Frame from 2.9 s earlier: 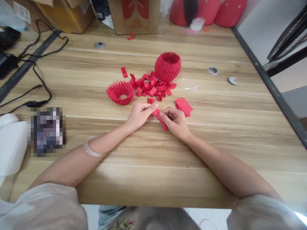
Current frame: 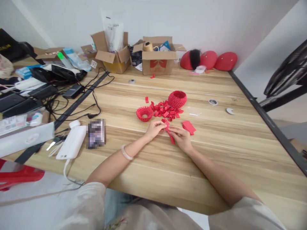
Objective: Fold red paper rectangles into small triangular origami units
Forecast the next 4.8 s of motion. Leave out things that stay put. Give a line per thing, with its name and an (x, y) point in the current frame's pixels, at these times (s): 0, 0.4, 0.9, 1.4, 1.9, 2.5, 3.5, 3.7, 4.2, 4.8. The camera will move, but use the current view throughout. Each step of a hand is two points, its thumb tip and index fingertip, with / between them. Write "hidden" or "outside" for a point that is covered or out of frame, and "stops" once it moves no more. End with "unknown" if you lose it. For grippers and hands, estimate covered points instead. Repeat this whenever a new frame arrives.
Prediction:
left hand: (167, 126)/(167, 128) (169, 128)/(168, 127) (172, 131)/(172, 129) (173, 134)/(173, 128) (173, 134)/(166, 129) (170, 131)/(166, 128) (169, 133)/(169, 131) stops
right hand: (170, 132)/(168, 130) (171, 130)/(169, 130) (173, 128)/(173, 129) (172, 129)/(174, 130) (172, 130)/(174, 129) (171, 131)/(171, 129) (171, 130)/(171, 131) (171, 131)/(171, 131) (172, 129)/(172, 129) (171, 130)/(170, 133)

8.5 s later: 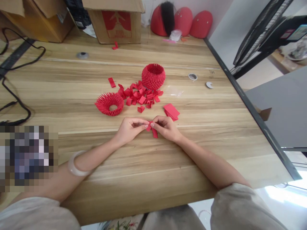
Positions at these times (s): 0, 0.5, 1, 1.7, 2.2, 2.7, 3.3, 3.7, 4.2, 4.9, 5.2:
left hand: (149, 126)/(150, 124) (149, 125)/(149, 123) (150, 127)/(150, 125) (149, 129)/(149, 128) stops

